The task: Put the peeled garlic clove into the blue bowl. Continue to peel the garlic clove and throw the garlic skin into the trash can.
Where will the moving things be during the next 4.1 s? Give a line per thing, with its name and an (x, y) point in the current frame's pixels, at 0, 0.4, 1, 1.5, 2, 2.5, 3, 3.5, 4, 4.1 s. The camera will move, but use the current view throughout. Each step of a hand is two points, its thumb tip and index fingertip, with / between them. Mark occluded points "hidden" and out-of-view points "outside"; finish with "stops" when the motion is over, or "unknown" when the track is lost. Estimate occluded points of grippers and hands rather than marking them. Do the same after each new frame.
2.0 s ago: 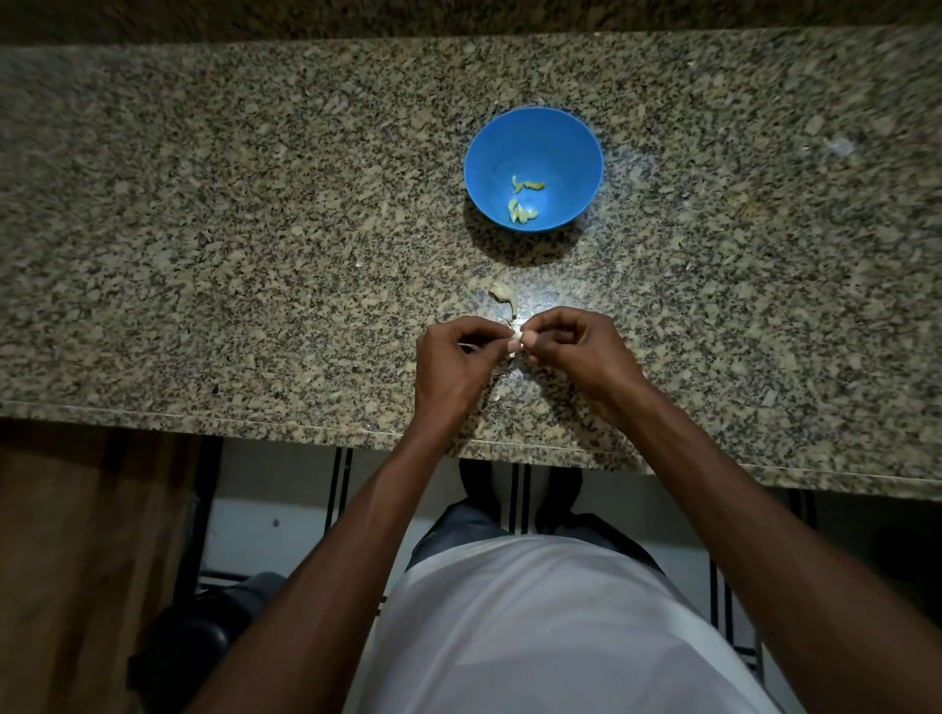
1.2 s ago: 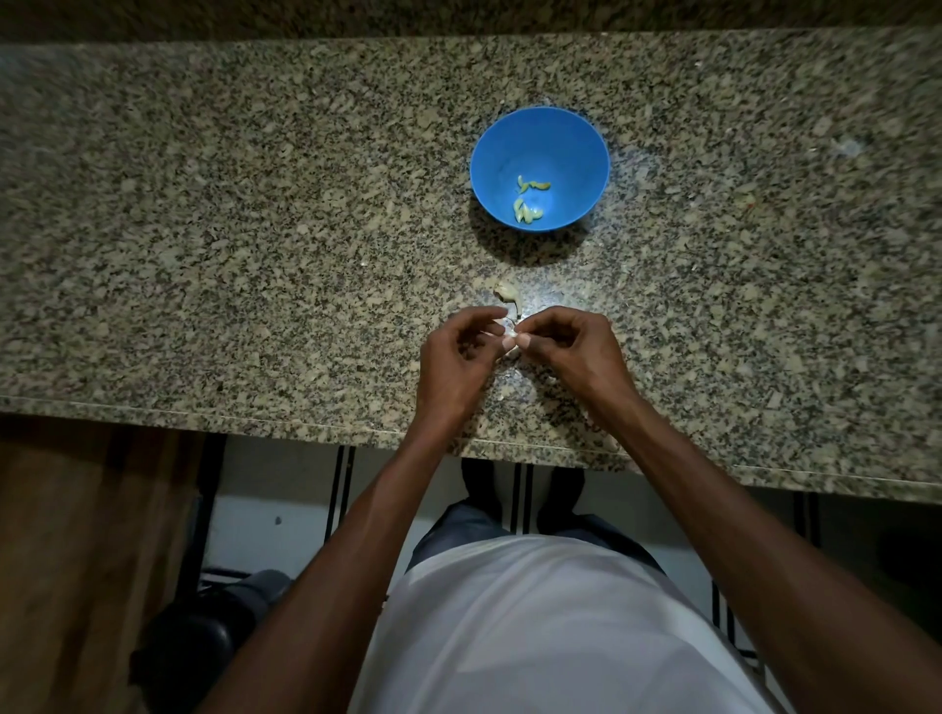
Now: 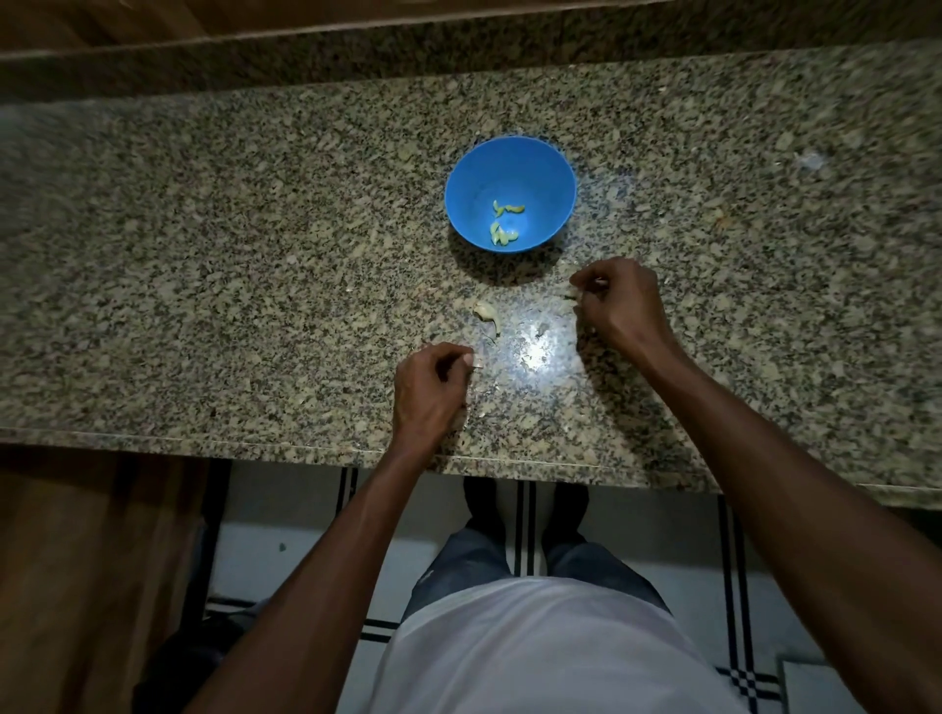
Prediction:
garlic skin scraps: (540, 331) (521, 344) (475, 390) (508, 403) (480, 403) (464, 394) (461, 414) (464, 418) (317, 396) (256, 425)
left hand: (465, 356)/(467, 349) (462, 364)/(481, 336) (461, 392)/(487, 373) (435, 397)/(458, 360) (442, 417)/(473, 375) (461, 414)/(477, 381) (467, 408)/(484, 402) (468, 410)/(470, 413) (344, 386)/(353, 389) (293, 415)/(300, 416)
right hand: (591, 293)/(577, 280) (544, 359)/(526, 346) (511, 395)/(503, 398) (538, 391)/(535, 387) (523, 415)/(508, 397) (493, 412)/(480, 392) (490, 415)/(484, 414) (505, 423)/(492, 422) (372, 360)/(374, 373) (309, 384)/(315, 398)

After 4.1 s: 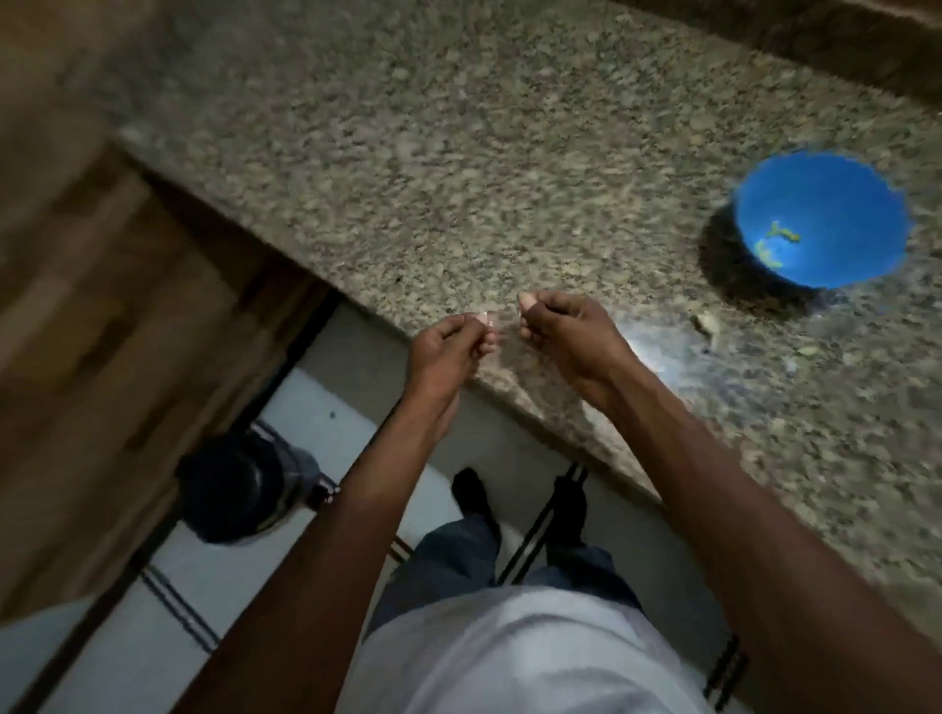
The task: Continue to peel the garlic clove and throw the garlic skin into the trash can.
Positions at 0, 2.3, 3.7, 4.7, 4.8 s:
garlic skin scraps: (490, 319) (218, 509) hidden hidden hidden
left hand: (482, 323)/(490, 328) (216, 519)/(219, 520) (196, 514)/(207, 501) (230, 359)/(237, 356) (300, 331)/(305, 329)
right hand: (520, 304)/(523, 320) (220, 503)/(218, 503) (219, 501)/(224, 491) (279, 351)/(295, 333) (356, 333)/(373, 315)

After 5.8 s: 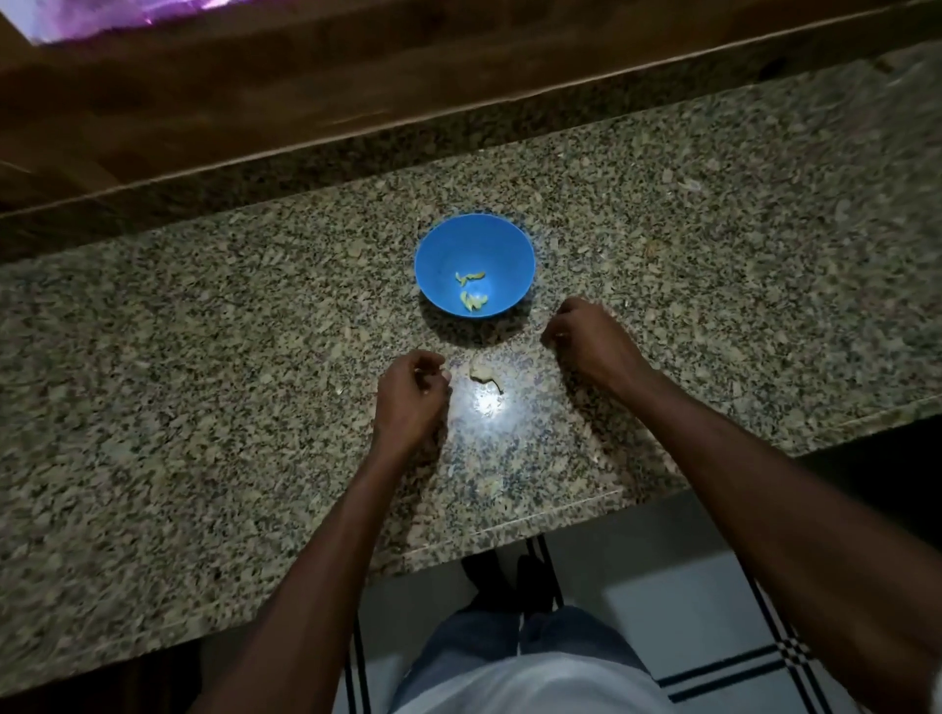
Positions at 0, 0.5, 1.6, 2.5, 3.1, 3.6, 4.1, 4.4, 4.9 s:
small peeled garlic clove: (549, 339) (509, 276) hidden hidden hidden hidden hidden hidden hidden
garlic clove in white skin: (483, 375) (483, 379) (491, 369) (496, 384) (495, 382) (493, 388) (490, 392) (487, 393) (484, 399)
left hand: (439, 376)/(441, 364) (484, 386)/(487, 374) (504, 376)/(491, 373) (501, 386)/(495, 386) (507, 382)/(489, 387) (505, 382)/(486, 390) (503, 391)/(485, 400) (497, 395)/(483, 398) (486, 388)/(483, 401)
right hand: (565, 352)/(551, 348) (510, 269)/(512, 271) (502, 378)/(494, 368) (504, 387)/(497, 380) (502, 392)/(499, 384) (497, 394)/(496, 391) (496, 399)/(496, 392) (491, 401)/(491, 394) (489, 397)/(486, 390)

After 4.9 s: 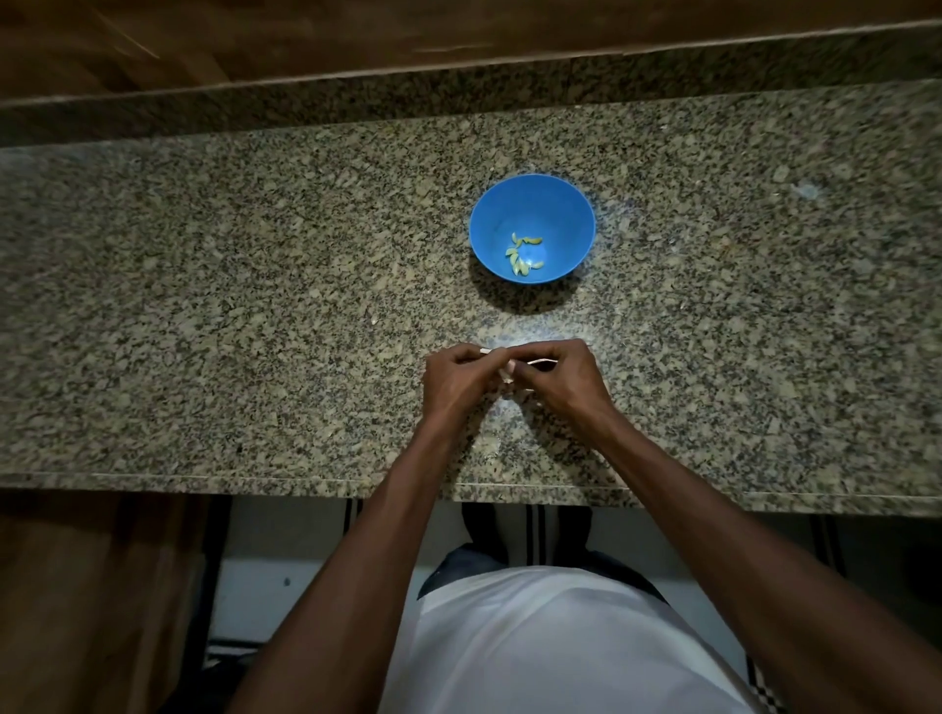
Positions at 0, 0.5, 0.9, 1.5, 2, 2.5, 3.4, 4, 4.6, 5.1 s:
garlic clove in white skin: (505, 364) (508, 367) (507, 372) (507, 363) (505, 363) (496, 374) (533, 387) (515, 391) hidden hidden
left hand: (507, 353)/(501, 366) (505, 357)/(503, 362) (503, 357)/(504, 374) (502, 368)/(510, 368) (492, 373)/(493, 376) (497, 389)/(496, 381) (481, 397)/(488, 378) (491, 403)/(475, 361) stops
right hand: (508, 363)/(507, 356) (511, 365)/(509, 355) (508, 369)/(504, 362) (512, 363)/(508, 359) (521, 355)/(513, 349) (518, 362)/(517, 355) (534, 389)/(541, 382) (542, 388)/(534, 390) (532, 377)/(534, 395) (535, 381)/(530, 393)

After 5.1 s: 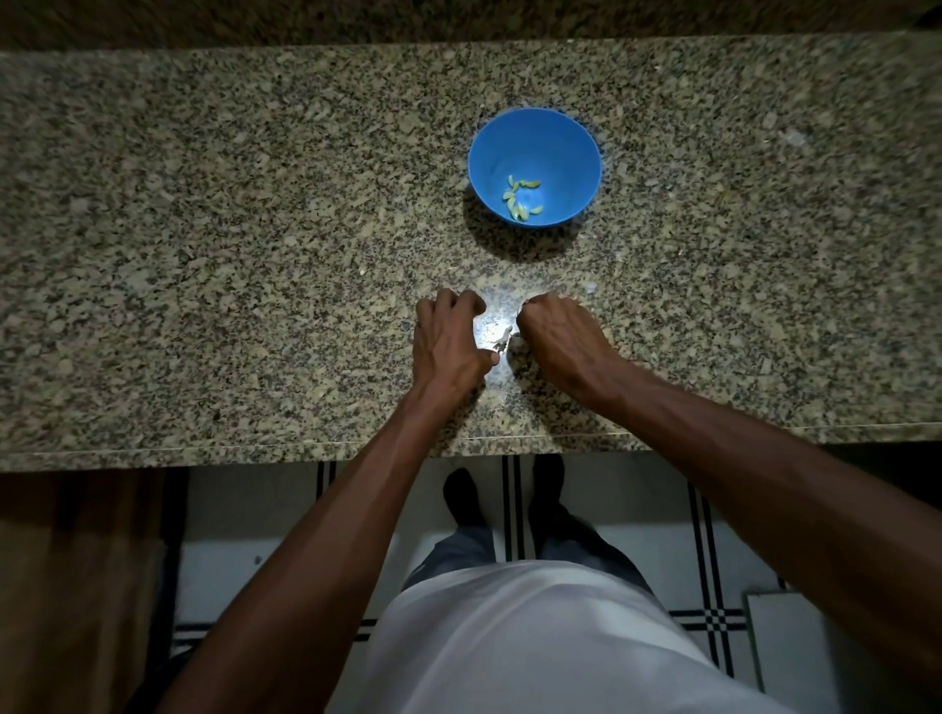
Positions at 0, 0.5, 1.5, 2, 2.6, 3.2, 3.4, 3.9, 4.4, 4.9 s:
garlic clove in white skin: hidden (521, 342) (526, 326) (520, 327) (522, 321) (524, 324) (528, 326) (530, 328) (532, 326) (527, 321)
left hand: (498, 356)/(477, 308) (501, 346)/(490, 316) (514, 321)/(517, 321) (495, 332)/(511, 334) (508, 303)/(508, 332) (517, 326)/(519, 318) (522, 327)/(518, 320) (528, 332)/(523, 331) (531, 325)/(526, 321) (520, 316)/(519, 328)
right hand: (542, 330)/(543, 340) (533, 342)/(533, 337) (533, 332)/(526, 336) (535, 327)/(524, 342) (537, 320)/(535, 341) (532, 329)/(527, 336) (528, 328)/(529, 337) (536, 335)/(534, 329) (538, 328)/(540, 323) (536, 321)/(533, 327)

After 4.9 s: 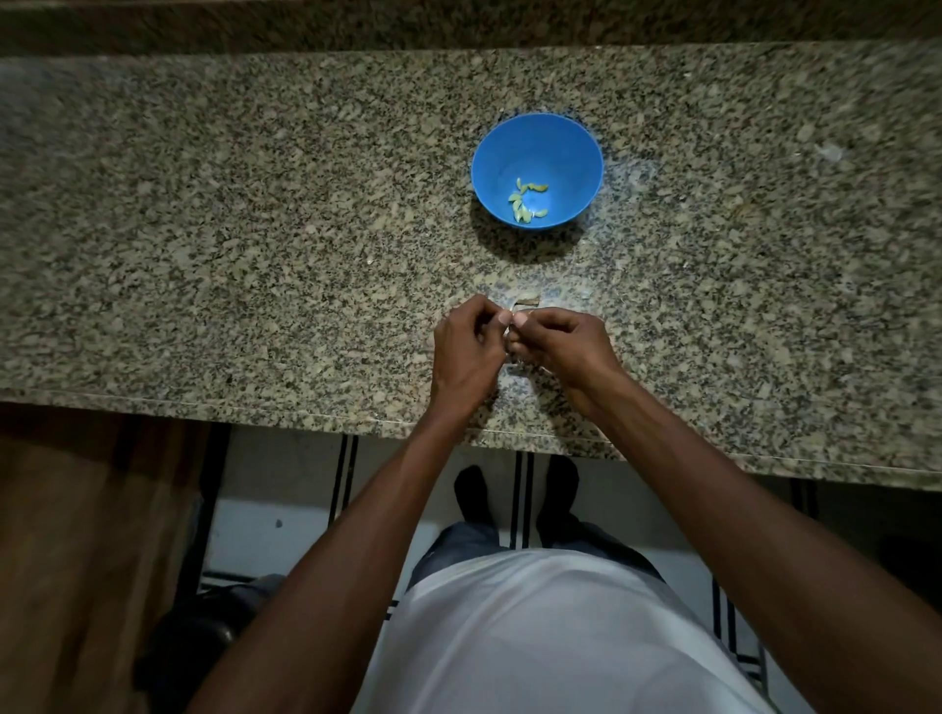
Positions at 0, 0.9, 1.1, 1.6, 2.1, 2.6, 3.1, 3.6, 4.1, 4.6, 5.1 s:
garlic clove in white skin: (511, 319) (521, 319) (520, 319) (521, 323) (518, 323) (521, 323) (538, 339) (538, 344) (539, 338) (538, 353) (544, 350)
left hand: (502, 313)/(500, 325) (510, 301)/(517, 325) (508, 302)/(527, 320) (513, 317)/(518, 329) (511, 327)/(510, 323) (510, 317)/(510, 320) (526, 341)/(528, 330) (529, 343)/(524, 342) (525, 338)/(526, 328) (546, 352)/(533, 347) (547, 350)/(532, 345)
right hand: (517, 319)/(516, 326) (528, 317)/(529, 311) (529, 318)/(529, 312) (530, 324)/(527, 323) (529, 326)/(523, 321) (529, 321)/(526, 316) (545, 341)/(547, 331) (542, 345)/(544, 336) (544, 342)/(550, 333) (537, 353)/(544, 343) (542, 353)/(546, 342)

